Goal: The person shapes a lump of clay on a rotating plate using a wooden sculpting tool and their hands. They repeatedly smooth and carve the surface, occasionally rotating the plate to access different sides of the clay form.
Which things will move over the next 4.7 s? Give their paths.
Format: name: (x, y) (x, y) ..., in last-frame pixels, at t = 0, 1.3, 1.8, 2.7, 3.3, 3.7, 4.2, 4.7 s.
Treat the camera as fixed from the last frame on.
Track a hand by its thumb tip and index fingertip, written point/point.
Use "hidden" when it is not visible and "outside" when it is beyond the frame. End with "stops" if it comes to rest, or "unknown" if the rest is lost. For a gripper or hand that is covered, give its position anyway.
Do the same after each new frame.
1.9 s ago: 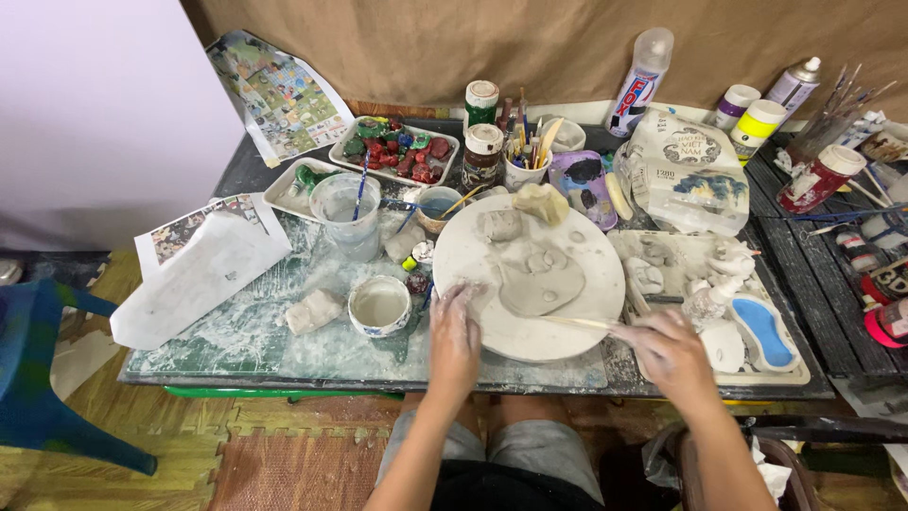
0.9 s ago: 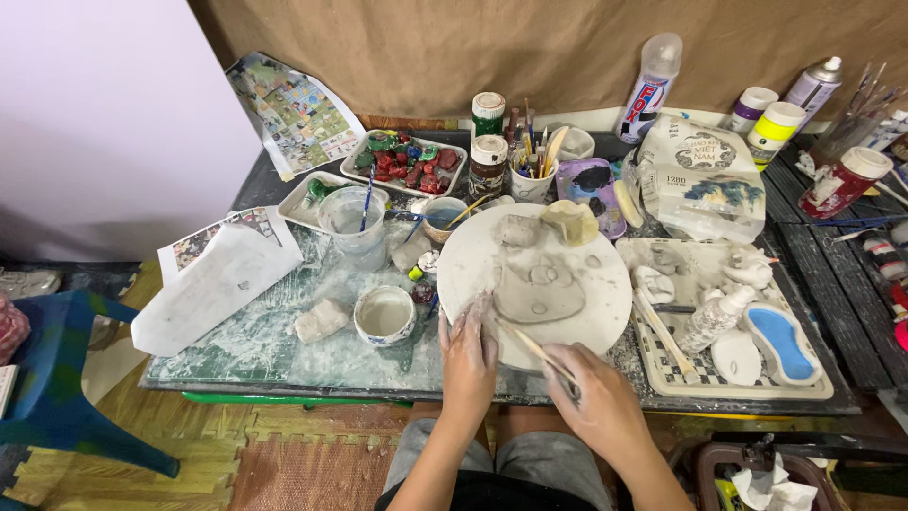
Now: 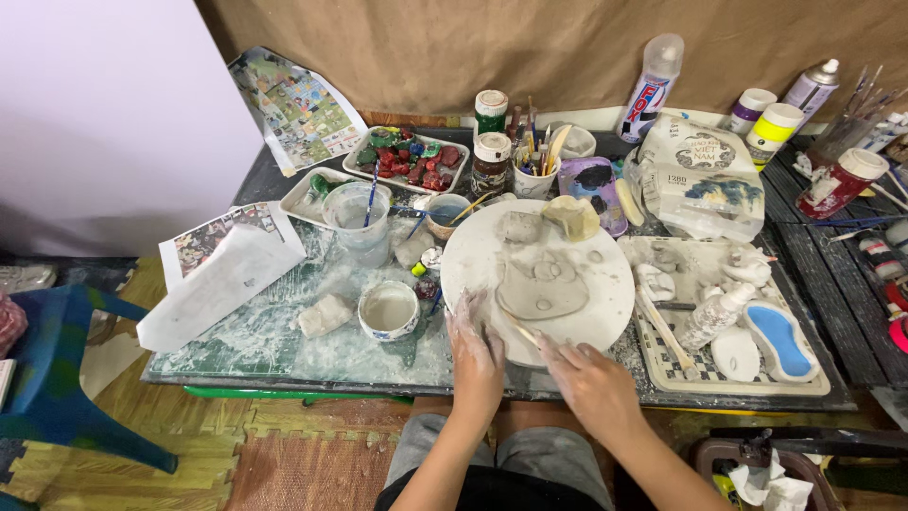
wooden sculpting tool: (539, 342) (593, 337) (546, 339) (547, 345) (543, 338) (565, 339) (572, 339) (577, 342)
left hand: (492, 331)/(464, 299) (497, 334)/(479, 297) (500, 337)/(476, 298) (501, 337)/(490, 298) (505, 338)/(488, 301) (501, 336)/(478, 301) (504, 339)/(493, 304) (509, 341)/(482, 311)
right hand: (557, 366)/(544, 336) (615, 357)/(601, 338) (559, 359)/(546, 334) (567, 364)/(547, 340) (554, 358)/(546, 340) (585, 359)/(569, 336) (597, 358)/(580, 341) (593, 362)/(580, 343)

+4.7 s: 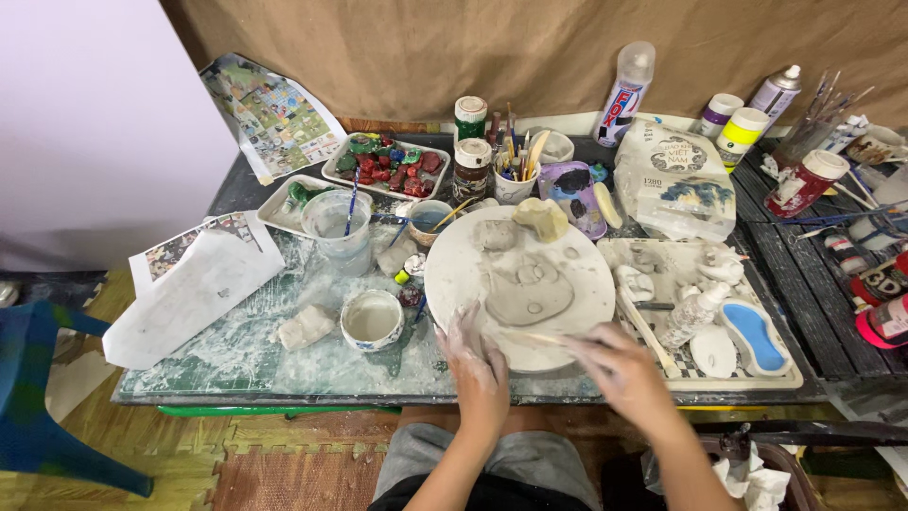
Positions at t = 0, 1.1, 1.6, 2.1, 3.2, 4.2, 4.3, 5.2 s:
wooden sculpting tool: (556, 341) (625, 316) (567, 372) (557, 351) (590, 338) (590, 363) (565, 358) (568, 348)
left hand: (490, 342)/(462, 313) (508, 356)/(474, 308) (494, 349)/(465, 313) (502, 354)/(474, 319) (484, 341)/(473, 306) (517, 358)/(483, 324) (519, 360)/(486, 326) (495, 344)/(482, 307)
right hand: (573, 360)/(559, 342) (645, 335)/(638, 315) (568, 387)/(557, 356) (560, 365)/(554, 334) (603, 352)/(596, 338) (593, 375)/(588, 359) (568, 369)/(565, 355) (594, 365)/(585, 350)

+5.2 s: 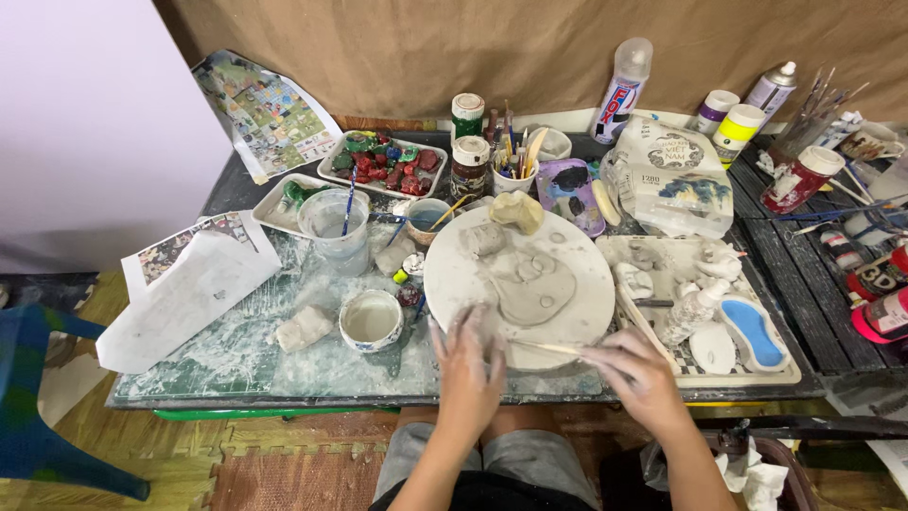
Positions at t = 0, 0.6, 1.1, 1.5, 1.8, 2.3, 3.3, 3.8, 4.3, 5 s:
wooden sculpting tool: (567, 349) (581, 363) (540, 356) (543, 347) (543, 340) (550, 355) (615, 332) (554, 339) (592, 331) (566, 325)
left hand: (495, 347)/(482, 309) (508, 355)/(484, 311) (490, 348)/(450, 316) (519, 366)/(477, 336) (523, 366)/(478, 338) (525, 365)/(479, 337) (501, 354)/(460, 322) (515, 360)/(469, 332) (492, 351)/(455, 319) (461, 328)/(435, 297)
right hand: (593, 366)/(585, 351) (593, 373)/(598, 363) (536, 362)/(536, 347) (542, 359)/(540, 341) (541, 352)/(537, 334) (546, 366)/(541, 345) (629, 341)/(617, 327) (561, 353)/(561, 338) (619, 341)/(608, 329) (588, 332)/(577, 320)

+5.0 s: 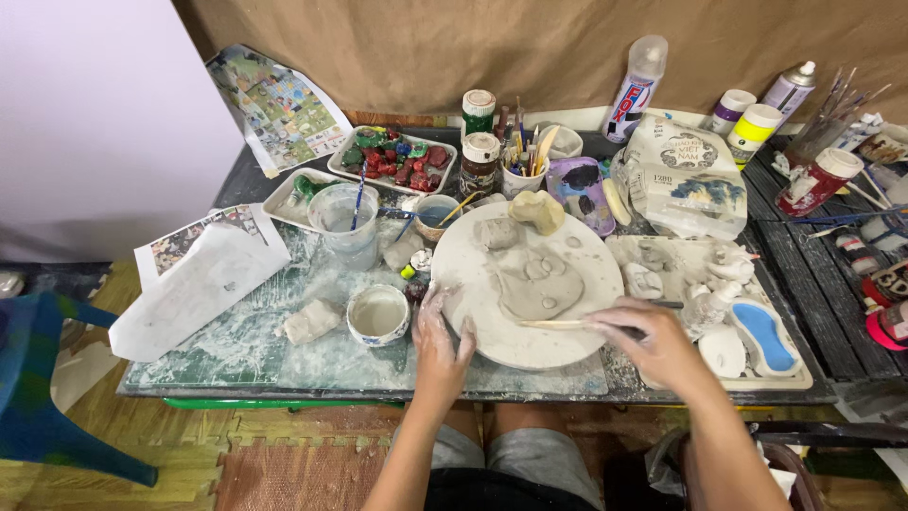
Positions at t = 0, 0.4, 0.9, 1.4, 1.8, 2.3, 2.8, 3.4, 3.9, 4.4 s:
wooden sculpting tool: (576, 325) (572, 328) (601, 349) (582, 344) (578, 334) (562, 315) (561, 312) (561, 311) (562, 303) (555, 315)
left hand: (469, 325)/(443, 293) (464, 320)/(445, 285) (487, 337)/(459, 301) (517, 352)/(485, 321) (530, 364)/(499, 332) (515, 361)/(493, 331) stops
right hand: (597, 332)/(587, 320) (591, 340)/(581, 325) (611, 361)/(605, 346) (589, 354)/(589, 338) (590, 349)/(589, 333) (589, 328)/(583, 315) (585, 326)/(581, 311) (575, 322)/(572, 308) (586, 317)/(581, 304) (579, 326)/(577, 312)

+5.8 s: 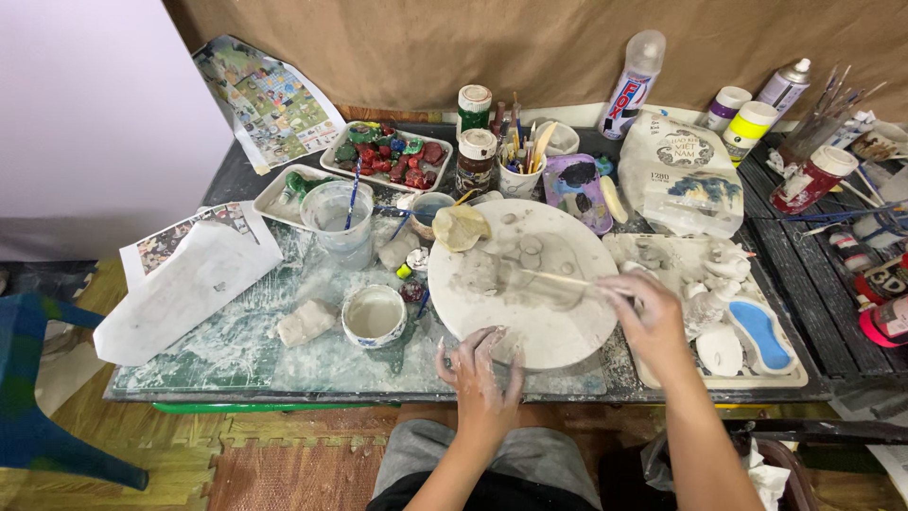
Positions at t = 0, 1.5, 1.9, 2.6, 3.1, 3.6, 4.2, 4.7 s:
wooden sculpting tool: (579, 282) (551, 271) (550, 270) (544, 271) (544, 278) (537, 285) (620, 281) (581, 264)
flat gray sculpted clay slab: (543, 271) (540, 285) (536, 285) (536, 286) (532, 286) (527, 285) (531, 284) (537, 285)
left hand: (520, 361)/(500, 332) (518, 333)/(489, 290) (505, 317)/(479, 273) (511, 322)/(473, 264) (495, 307)/(464, 252) (492, 306)/(464, 249) (483, 291)/(472, 239) (531, 273)/(519, 234)
right hand: (605, 297)/(599, 284) (572, 274)/(563, 262) (569, 275)/(561, 262) (565, 282)/(552, 265) (560, 286)/(549, 270) (550, 292)/(541, 275) (632, 292)/(628, 273) (588, 271)/(584, 259)

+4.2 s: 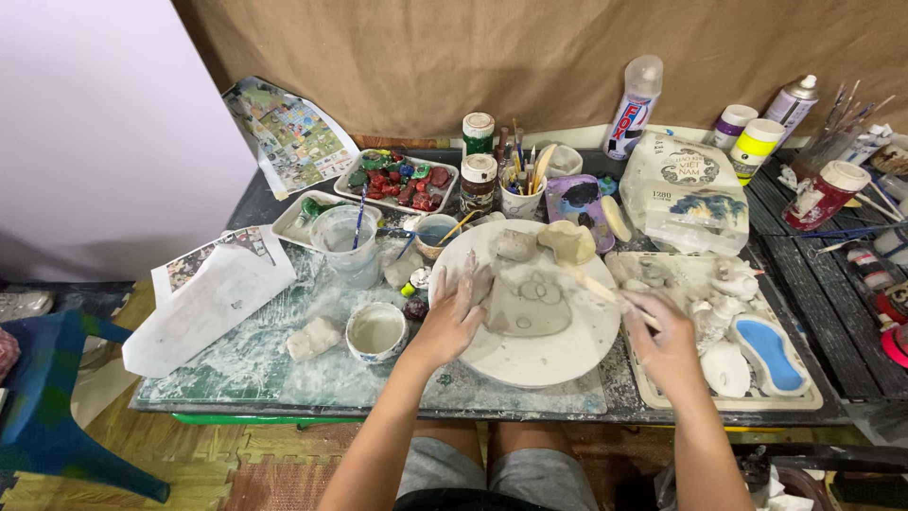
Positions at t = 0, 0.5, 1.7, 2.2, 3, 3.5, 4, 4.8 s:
wooden sculpting tool: (614, 298) (577, 281) (567, 260) (583, 261) (577, 272) (577, 269) (575, 270) (603, 337)
left hand: (482, 308)/(471, 258) (527, 290)/(517, 253) (538, 272)/(536, 240) (529, 276)/(538, 249) (531, 265)/(523, 246) (527, 278)/(535, 250) (527, 267)/(518, 244) (480, 326)/(474, 294)
right hand: (627, 309)/(622, 290) (583, 289)/(580, 276) (551, 261)/(551, 250) (568, 263)/(563, 251) (564, 274)/(570, 268) (566, 270)/(567, 267) (562, 268)/(561, 270) (599, 340)/(597, 326)

